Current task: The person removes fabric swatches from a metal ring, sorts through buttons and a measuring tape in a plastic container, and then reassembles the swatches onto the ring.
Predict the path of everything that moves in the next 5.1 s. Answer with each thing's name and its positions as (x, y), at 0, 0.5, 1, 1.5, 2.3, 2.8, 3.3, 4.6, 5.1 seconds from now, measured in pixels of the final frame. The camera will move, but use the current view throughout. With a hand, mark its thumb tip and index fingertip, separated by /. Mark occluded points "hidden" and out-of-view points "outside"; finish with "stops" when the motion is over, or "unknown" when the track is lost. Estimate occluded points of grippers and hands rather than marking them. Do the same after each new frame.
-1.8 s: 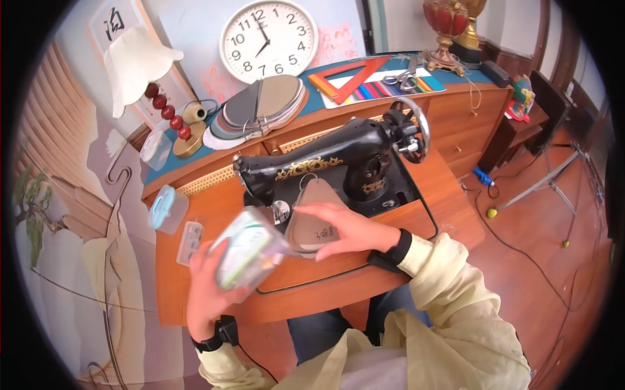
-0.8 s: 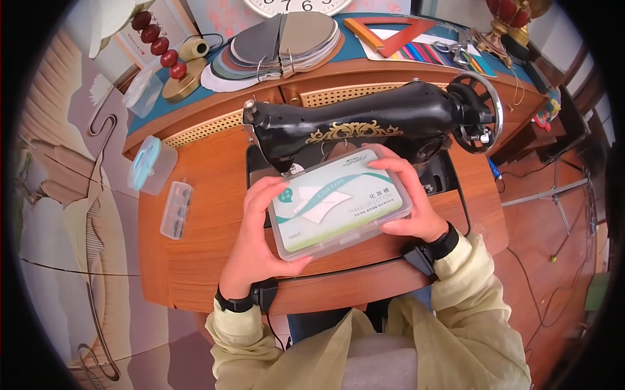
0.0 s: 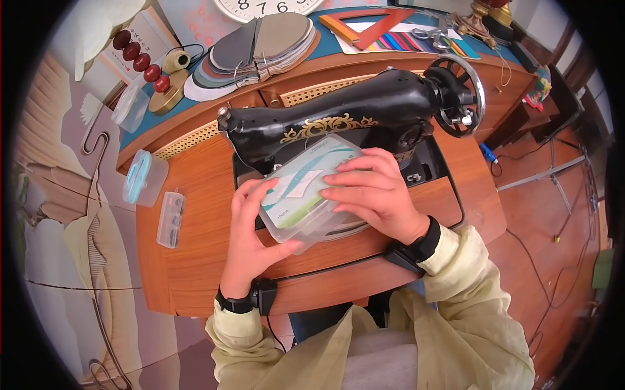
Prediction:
clear plastic box with labeled hinged lid: (311, 193) (323, 196) (328, 199) (330, 199) (336, 193) (339, 206) (340, 208) (203, 246) (207, 222)
round green needle case: hidden (298, 210) (309, 220) hidden hidden hidden hidden (318, 215) (318, 215)
left hand: (302, 247)/(275, 185) (310, 255)/(268, 183) (308, 262)/(251, 184) (292, 259)/(235, 194) (273, 228)/(260, 201) (263, 220)/(247, 189) (260, 220)/(254, 208) (154, 267)/(163, 245) (175, 246)/(188, 244)
right hand: (340, 210)/(329, 193) (359, 181)/(377, 145) (386, 183)/(408, 149) (409, 179)/(420, 144) (434, 174)/(424, 135) (441, 179)/(419, 146) (449, 179)/(418, 151) (371, 171)/(368, 151) (368, 179)/(352, 155)

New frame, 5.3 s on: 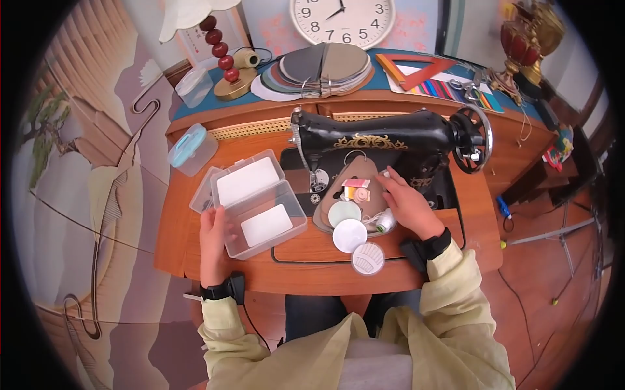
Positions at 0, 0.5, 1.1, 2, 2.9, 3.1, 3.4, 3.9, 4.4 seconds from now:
clear plastic box with labeled hinged lid: (256, 207) (267, 202) stops
round white plastic lid: (350, 235) (350, 235) (350, 235) (350, 235) (363, 242) (370, 245) (372, 242) (388, 249) (398, 287)
round clear needle case: (368, 258) (368, 258) (368, 258) (368, 258) (381, 248) (392, 248) (404, 270) (404, 270) (395, 296)
left hand: (221, 209)/(223, 210) (286, 214)/(284, 200) (314, 202)/(318, 194) (291, 215)/(289, 196) (371, 257)/(376, 228) (377, 252)/(384, 230) (376, 245)/(382, 224) (386, 262)/(393, 249) (387, 295)/(389, 291)
right hand: (387, 196)/(380, 178) (384, 190)/(381, 177) (388, 192)/(387, 185) stops

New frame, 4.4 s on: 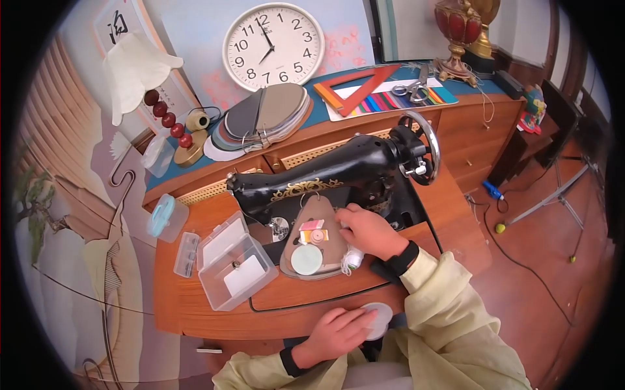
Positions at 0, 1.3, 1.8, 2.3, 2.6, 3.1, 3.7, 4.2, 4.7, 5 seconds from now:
round green needle case: (307, 259) (307, 259) (307, 259) (314, 258) (315, 259) (253, 251) (238, 287) stops
round white plastic lid: (376, 316) (226, 268) (254, 271) stops
round clear needle case: (373, 326) (234, 271) (253, 274) stops
rolled pinkish measuring tape: (317, 236) (317, 236) (317, 236) (317, 236) (317, 236) (317, 236) (317, 236) (308, 239) (298, 243) (229, 265)
left hand: (361, 328)/(362, 324) (208, 265)/(215, 261) (243, 274)/(238, 263) (316, 279)/(308, 254) (308, 276)/(307, 256) (242, 262)/(243, 254) (234, 267)/(227, 257) (317, 249)/(319, 232) (297, 251)/(295, 238) (233, 269)/(228, 258)

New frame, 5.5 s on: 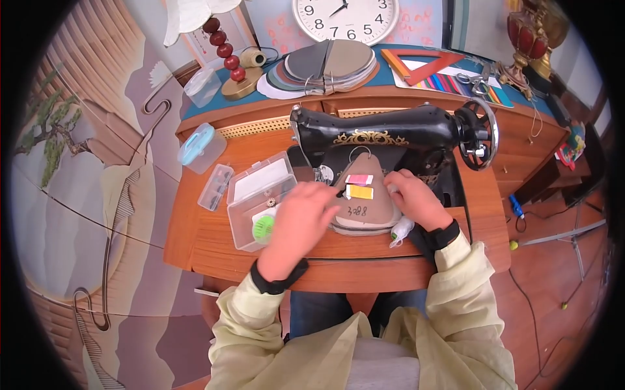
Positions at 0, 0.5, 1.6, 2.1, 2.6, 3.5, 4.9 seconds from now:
rolled pinkish measuring tape: (281, 206) (295, 208) stops
yellow needle packet: (359, 192) (359, 192) hidden hidden (332, 208) (243, 215) (246, 212)
white thread spool: (401, 228) (401, 228) (401, 228) (401, 228) (401, 228) (401, 228) (344, 237)
small black sewing tool: (341, 193) (341, 193) (341, 193) (341, 193) (341, 193) (340, 196) (257, 204)
left hand: (331, 209)/(331, 184) (364, 197)/(371, 180) (364, 218)/(365, 210) (354, 206)/(355, 202) (258, 217)/(256, 209) (256, 227)/(254, 222) (311, 256)/(308, 230)
right hand: (396, 193)/(389, 183) (395, 191)/(390, 184) (391, 192)/(386, 184) (366, 196)/(356, 182) (347, 212)/(344, 199) (354, 199)/(350, 189) (324, 255)/(327, 234)

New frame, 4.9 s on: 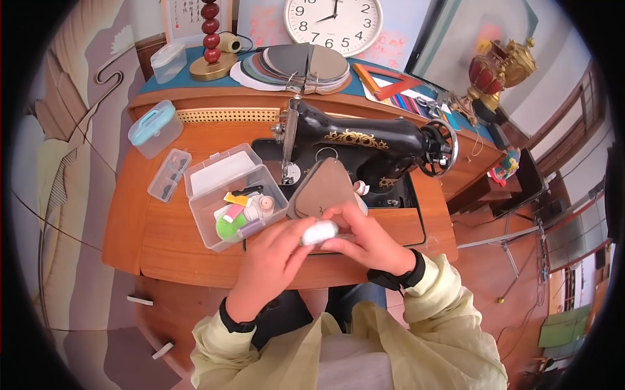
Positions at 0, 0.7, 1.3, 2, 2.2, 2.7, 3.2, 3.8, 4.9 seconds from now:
rolled white measuring tape: (360, 187) (327, 188) (297, 190) (245, 181) (250, 160) (244, 162) (235, 159) (228, 159) (250, 166)
white thread spool: (318, 232) (226, 224) (229, 225) hidden hidden hidden hidden hidden hidden
left hand: (309, 247)/(310, 219) (217, 209)/(189, 178) (202, 191)/(187, 173) (250, 186)/(246, 175) (256, 170)/(252, 163) (251, 174)/(247, 163) (239, 170)/(241, 162) (232, 165)/(236, 162) (257, 183)/(253, 175)
right hand: (325, 244)/(325, 224) (364, 192)/(355, 186) (301, 202)/(293, 183) (257, 192)/(252, 172) (265, 170)/(263, 153) (263, 168)/(257, 155) (275, 157)/(277, 155) (292, 149)/(295, 146) (263, 174)/(256, 161)

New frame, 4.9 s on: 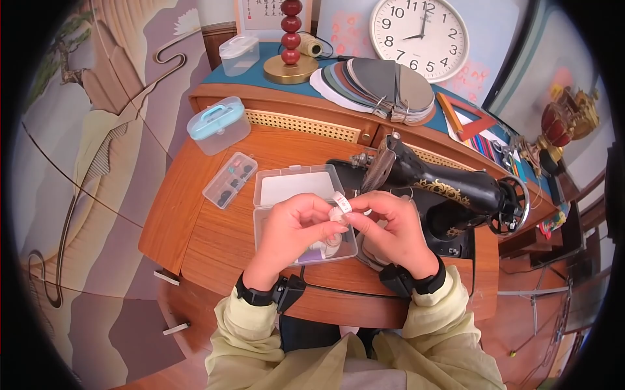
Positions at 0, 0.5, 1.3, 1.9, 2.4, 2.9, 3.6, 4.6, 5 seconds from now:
rolled white measuring tape: (338, 213) (337, 210) (349, 235) (338, 213) (347, 206) (349, 211) (351, 219) (326, 216) (316, 215)
left hand: (338, 226)/(335, 215) (337, 219)/(336, 205) (345, 245)/(349, 231) (338, 224)/(336, 206) (323, 205)/(321, 202) (329, 209)/(330, 212) (334, 216)/(348, 210) (344, 234)/(348, 223) (230, 168)/(252, 168)
right hand: (349, 220)/(343, 203) (356, 210)/(349, 203) (353, 223)/(347, 218) (349, 222)/(346, 206) (358, 213)/(356, 200) (356, 216)/(354, 204) (348, 229)/(345, 211) (338, 248)/(333, 227) (319, 223)/(316, 209)

